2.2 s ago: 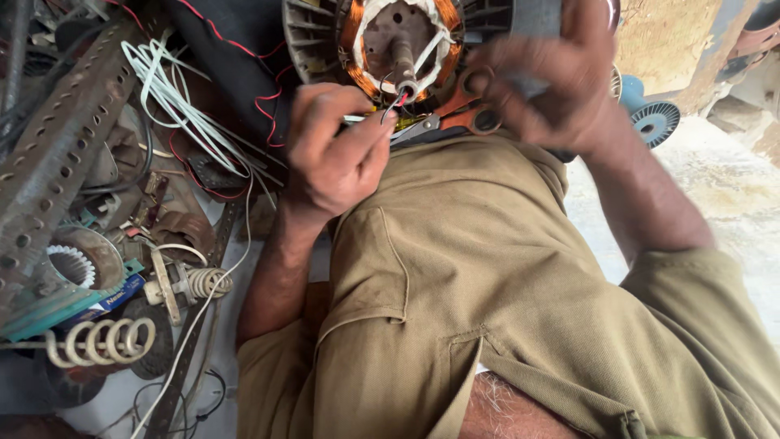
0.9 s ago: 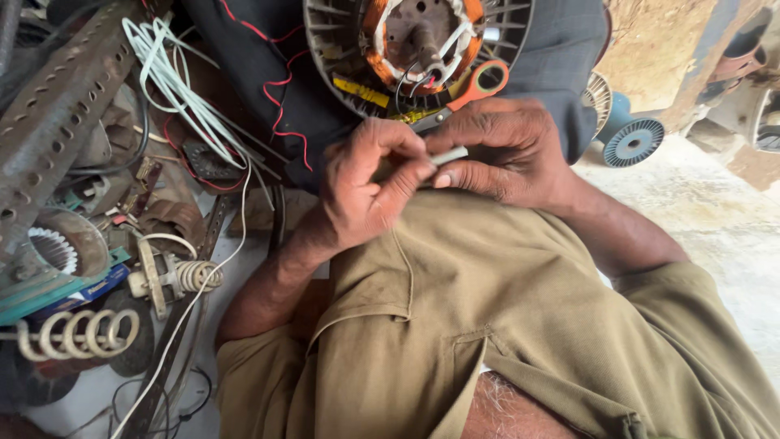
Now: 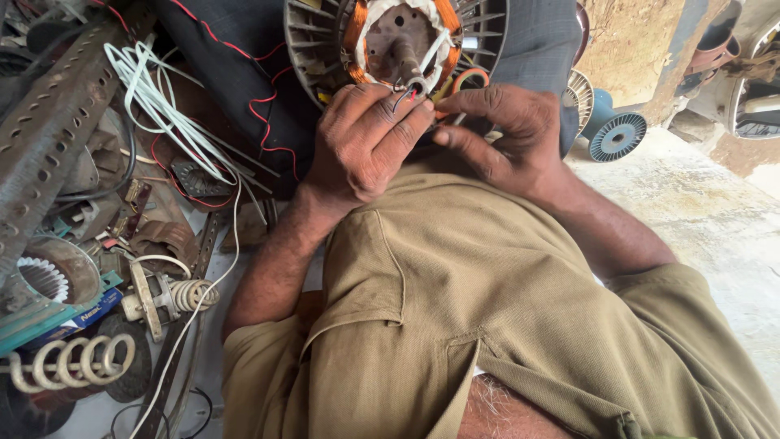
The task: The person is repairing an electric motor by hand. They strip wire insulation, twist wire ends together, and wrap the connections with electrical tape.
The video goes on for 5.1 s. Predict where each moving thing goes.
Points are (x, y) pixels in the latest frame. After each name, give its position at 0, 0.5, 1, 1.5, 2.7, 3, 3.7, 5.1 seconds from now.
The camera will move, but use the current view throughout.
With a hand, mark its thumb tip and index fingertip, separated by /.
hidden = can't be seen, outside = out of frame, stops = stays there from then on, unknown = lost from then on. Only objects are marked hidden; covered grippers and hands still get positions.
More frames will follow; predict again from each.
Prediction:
short white insulation sleeve: (458, 119) (495, 134) hidden hidden (470, 98) (469, 101) hidden hidden
left hand: (417, 131)/(424, 103) (431, 116)/(434, 95) (432, 107)/(440, 88) (443, 111)/(440, 93) (416, 98)/(422, 78) (423, 103)/(423, 60) (427, 86)/(419, 22) (427, 98)/(430, 72)
right hand: (437, 132)/(447, 106) (444, 117)/(455, 109) (461, 101)/(468, 93) (461, 101)/(467, 92) (469, 103)/(468, 93) (470, 106)/(468, 97) (470, 91)/(472, 83) (454, 110)/(465, 90)

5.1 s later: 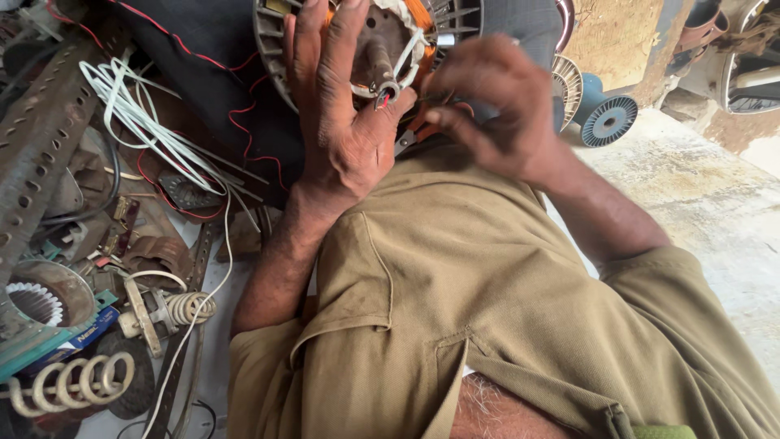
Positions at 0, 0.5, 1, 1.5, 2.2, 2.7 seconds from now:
left hand: (404, 95)/(404, 69) (408, 92)/(411, 80) (406, 109)/(411, 91) (374, 104)/(368, 97) (390, 83)/(386, 52) (292, 99)/(257, 73)
right hand: (432, 106)/(440, 85) (423, 107)/(434, 96) (416, 121)/(434, 103) (414, 123)/(400, 98) (439, 81)/(442, 77) (492, 92)/(493, 86)

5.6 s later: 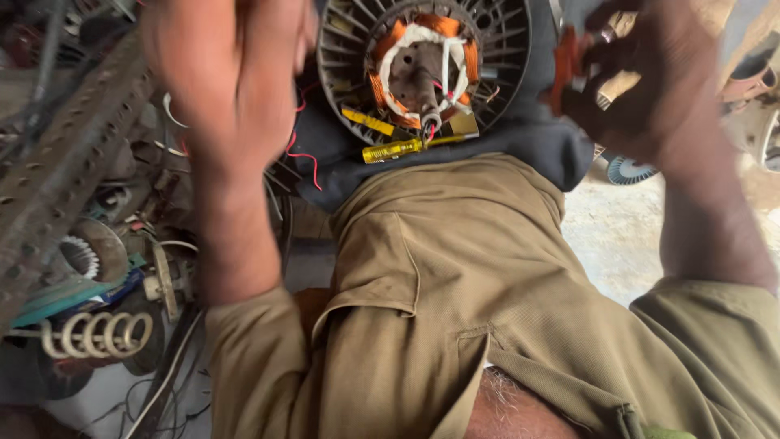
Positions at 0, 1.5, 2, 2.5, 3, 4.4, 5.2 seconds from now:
orange-handled scissors: (565, 59) (502, 118) stops
right hand: (549, 97)/(580, 46) (507, 107)/(507, 106) (532, 111)/(531, 105) (524, 111)/(524, 100) (522, 112)/(525, 102) (485, 127)/(504, 123) (476, 138)/(492, 131)

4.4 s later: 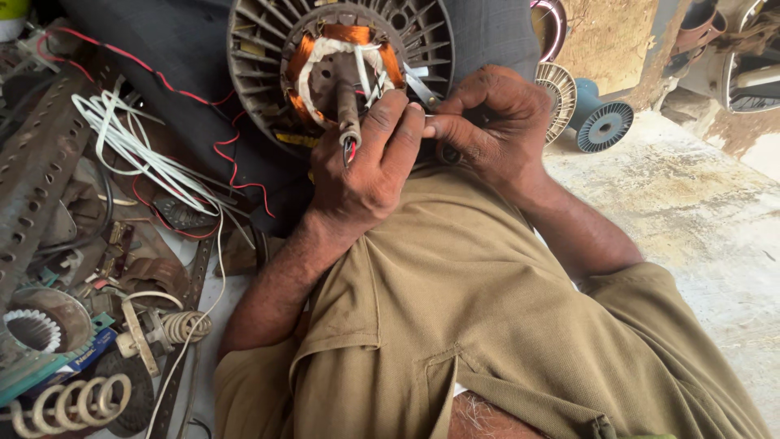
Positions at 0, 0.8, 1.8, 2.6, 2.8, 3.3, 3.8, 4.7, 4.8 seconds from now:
right hand: (425, 128)/(444, 119) (415, 142)/(432, 131) (432, 113)/(444, 104) (423, 106)/(425, 94) (428, 106)/(440, 107) (436, 112)/(429, 92) (449, 100)/(456, 86) (446, 95)/(458, 93) (439, 109)/(450, 102)

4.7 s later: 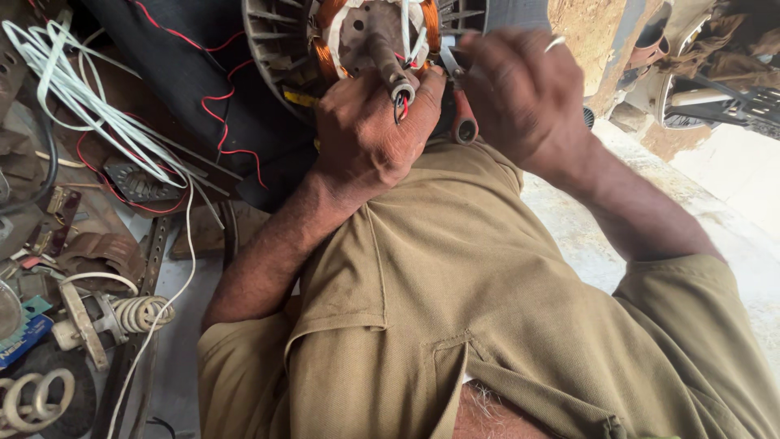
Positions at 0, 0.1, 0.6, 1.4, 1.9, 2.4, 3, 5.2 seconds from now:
copper-wound motor stator with shaft: (374, 32) (376, 33) (378, 32) (379, 33) (375, 34) (376, 36) (360, 41) (640, 14)
orange-handled scissors: (458, 90) (458, 90) (458, 90) (458, 90) (458, 90) (458, 90) (503, 111) (471, 112)
left hand: (429, 92)/(439, 65) (429, 91)/(438, 66) (429, 90)/(438, 67) (435, 80)/(444, 58) (428, 86)/(436, 66) (431, 91)/(440, 64) (413, 123)/(421, 108) unknown
right hand: (463, 71)/(471, 71) (454, 85)/(464, 80) (457, 74)/(464, 71) (463, 70)/(467, 72) (464, 76)/(463, 61) (480, 68)/(489, 85) (489, 154)/(487, 97) (420, 100)/(427, 48)

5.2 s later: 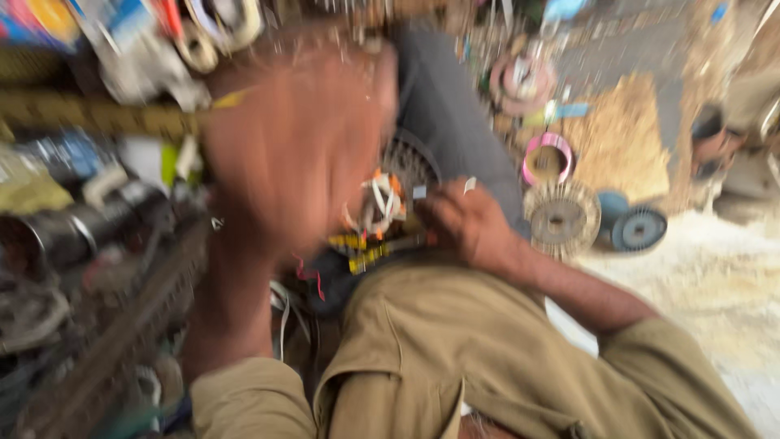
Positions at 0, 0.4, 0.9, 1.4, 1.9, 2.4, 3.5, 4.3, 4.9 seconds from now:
left hand: (390, 149)/(397, 129) (408, 243)/(414, 221) (420, 228)/(420, 211) (422, 226)/(419, 215) (409, 240)/(413, 217) (401, 236)/(404, 225) (401, 245)/(406, 226) (385, 236)/(380, 228) (389, 235)/(380, 226)
right hand: (429, 234)/(420, 203) (440, 207)/(443, 203) (438, 211)/(445, 210) (440, 217)/(440, 209) (436, 222)/(440, 218) (427, 235)/(416, 215) (420, 234)/(418, 217) (402, 244)/(399, 221) (422, 234)/(419, 209)

